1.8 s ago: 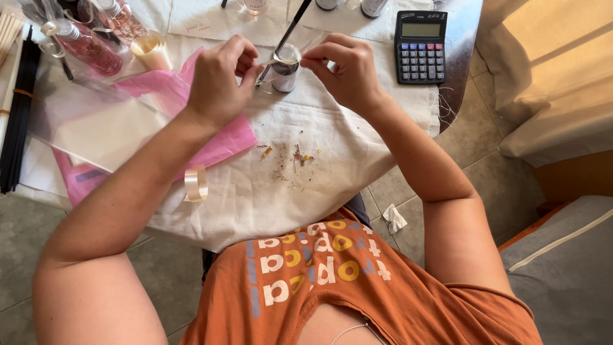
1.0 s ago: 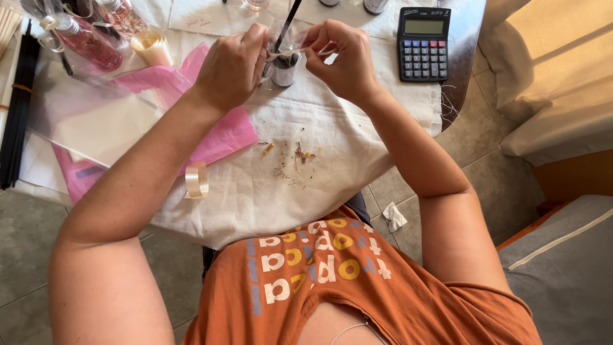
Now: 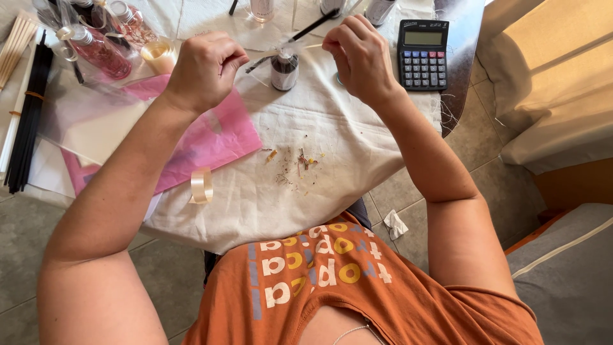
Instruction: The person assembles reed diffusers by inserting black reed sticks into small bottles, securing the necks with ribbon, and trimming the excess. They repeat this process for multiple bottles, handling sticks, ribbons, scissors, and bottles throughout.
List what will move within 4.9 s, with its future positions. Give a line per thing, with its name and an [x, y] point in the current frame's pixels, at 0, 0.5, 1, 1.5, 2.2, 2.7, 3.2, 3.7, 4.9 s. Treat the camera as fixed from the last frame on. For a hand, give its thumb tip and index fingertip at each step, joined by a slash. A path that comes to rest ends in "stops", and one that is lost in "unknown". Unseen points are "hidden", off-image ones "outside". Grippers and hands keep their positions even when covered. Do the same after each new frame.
thin cream ribbon strip: [287, 51] [284, 53] [275, 75] [279, 75] [289, 71] [294, 67] [292, 65] [284, 70] [270, 55]
left hand: [246, 56]/[244, 63] [268, 84]/[269, 87] [291, 87]/[286, 95] [284, 99]/[280, 91] [291, 86]/[275, 71] [290, 79]/[286, 69] [289, 74]/[281, 74] [287, 84]/[271, 71] [233, 59]/[233, 69]
right hand: [330, 37]/[331, 46] [312, 72]/[314, 77] [288, 76]/[289, 76] [287, 80]/[283, 80] [287, 82]/[289, 82] [288, 78]/[292, 76] [287, 78]/[291, 75] [284, 75]/[288, 80] [306, 56]/[317, 63]

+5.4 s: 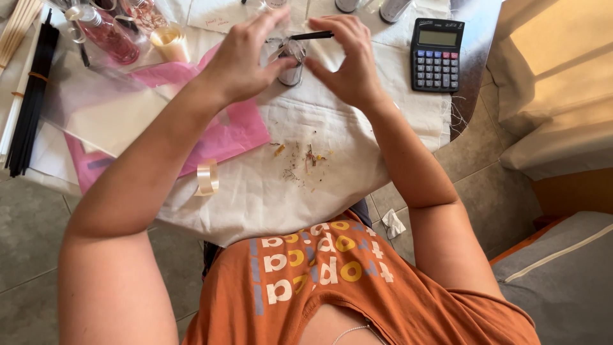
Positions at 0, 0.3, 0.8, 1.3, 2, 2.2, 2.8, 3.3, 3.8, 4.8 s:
small dark diffuser bottle in cellophane: [291, 65] [291, 65] [301, 65] [302, 64] [308, 57] [310, 64] [308, 68] [305, 65] [298, 66] [295, 60]
black reed sticks: [300, 36] [314, 23] [305, 33] [313, 32] [318, 24] [325, 20] [304, 3] [308, 22] [300, 30] [316, 25]
thin cream ribbon strip: [287, 46] [287, 46] [287, 46] [287, 46] [301, 46] [304, 46] [314, 47] [315, 47] [305, 48] hidden
left hand: [297, 66]/[288, 7] [298, 34]/[287, 46] [279, 77]/[287, 61] [282, 72]/[278, 70] [322, 70]/[293, 75] [311, 54]/[291, 54] [303, 29]/[294, 37] [300, 61]/[295, 31] [306, 49]/[300, 21] [303, 58]/[286, 53]
right hand: [303, 59]/[310, 23] [307, 22]/[312, 3] outside [322, 2]/[320, 9] [309, 36]/[292, 30] [309, 31]/[318, 38] [306, 49]/[307, 53] [310, 44]/[314, 44] [306, 48]/[307, 52] [303, 47]/[303, 46]

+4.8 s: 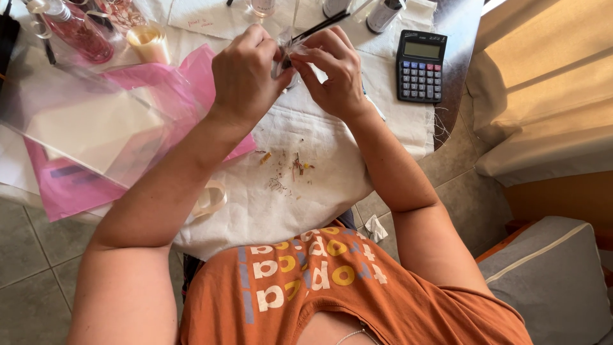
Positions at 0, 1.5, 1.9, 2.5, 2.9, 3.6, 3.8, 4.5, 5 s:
small dark diffuser bottle in cellophane: [284, 69] [284, 78] [282, 76] [275, 82] [275, 82] [275, 82] [275, 82] [269, 74] [266, 68]
black reed sticks: [306, 34] [305, 33] [294, 30] [286, 45] [286, 45] [286, 45] [286, 45] [286, 45] [292, 40]
teal-handled scissors: [374, 107] [374, 107] [374, 107] [362, 89] [349, 181] [342, 122] [354, 115] [382, 89] [341, 56]
left hand: [292, 66]/[274, 61] [298, 61]/[295, 49] [293, 53]/[286, 45] [284, 52]/[268, 27] [325, 155]/[312, 161] [339, 107]/[337, 115] [338, 106]/[337, 111] [324, 85]/[322, 92] [291, 61]/[290, 45]
right hand: [293, 56]/[293, 55] [296, 53]/[299, 50] [348, 28]/[344, 31] [363, 94]/[368, 91] [340, 148]/[356, 105] [365, 121]/[348, 89] [382, 96]/[369, 78] [414, 59]/[404, 62] [327, 65]/[335, 49]

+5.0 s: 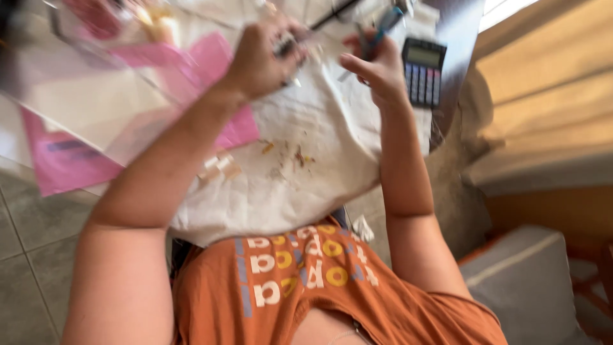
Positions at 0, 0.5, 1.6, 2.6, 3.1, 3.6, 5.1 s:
small dark diffuser bottle in cellophane: [285, 53] [293, 68] [290, 65] [296, 68] [292, 66] [298, 61] [290, 67]
black reed sticks: [311, 29] [298, 30] [286, 22] [305, 27] [303, 21] [307, 30] [310, 28]
thin cream ribbon strip: hidden [317, 47] [316, 28] [313, 44] [315, 34] [318, 40] [300, 57]
teal-handled scissors: [374, 40] [352, 44] [372, 37] [338, 55] [361, 42] [343, 38] [327, 50]
left hand: [306, 50]/[307, 35] [307, 39]/[300, 30] [297, 27]/[287, 22] [309, 39]/[299, 31] [302, 37]/[293, 32] [310, 40]/[299, 38] [306, 48]/[305, 32]
right hand: [339, 57]/[347, 43] [320, 49]/[327, 53] [345, 51]/[358, 66] [322, 46]/[328, 72] [339, 62]/[359, 83] [331, 55]/[347, 77] [294, 60]/[334, 46]

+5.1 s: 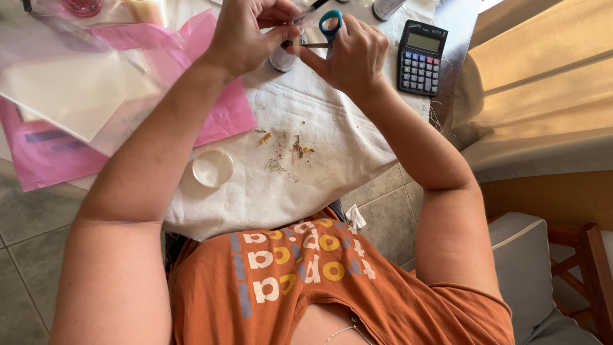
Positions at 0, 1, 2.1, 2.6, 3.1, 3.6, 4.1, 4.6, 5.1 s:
small dark diffuser bottle in cellophane: [284, 54] [287, 50] [286, 48] [279, 46] outside outside stops
black reed sticks: [307, 12] [308, 5] [316, 2] outside outside hidden hidden hidden outside
thin cream ribbon strip: [296, 44] [297, 40] [298, 31] [285, 23] outside outside stops
teal-handled scissors: [326, 36] [319, 120] [369, 67] [370, 79] stops
clear cellophane bag: hidden hidden hidden hidden hidden hidden hidden [81, 85] [63, 80]
left hand: [303, 34]/[301, 17] [301, 27]/[299, 13] [303, 13]/[302, 6] outside outside unknown
right hand: [289, 47]/[332, 32] [296, 157]/[330, 133] [350, 77]/[389, 58] [293, 69]/[296, 15] [291, 67]/[292, 33] [295, 67]/[295, 36] [281, 71]/[283, 61] [210, 118]/[210, 115] [146, 129]/[112, 94]

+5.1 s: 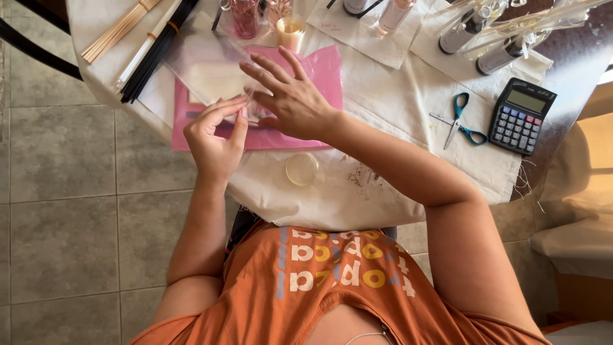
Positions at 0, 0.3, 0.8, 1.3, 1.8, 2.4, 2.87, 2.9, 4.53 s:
clear cellophane bag: [222, 75] [231, 79] [337, 61] [376, 24] [369, 19] [351, 19] [361, 33] [360, 33] [423, 55]
left hand: [241, 107]/[248, 104] [243, 109]/[247, 106] [344, 82]/[336, 63] [348, 35]/[350, 31] [364, 57]/[355, 39] [359, 56]/[354, 56] [362, 59]/[358, 59] [362, 59]/[358, 60] [405, 73]/[391, 70]
right hand: [258, 124]/[245, 91] [257, 114]/[269, 113] [348, 76]/[355, 84] [378, 55]/[381, 53] [383, 64]/[387, 49] [415, 52]/[429, 46] [468, 112]/[477, 125] [467, 106]/[476, 122] unknown

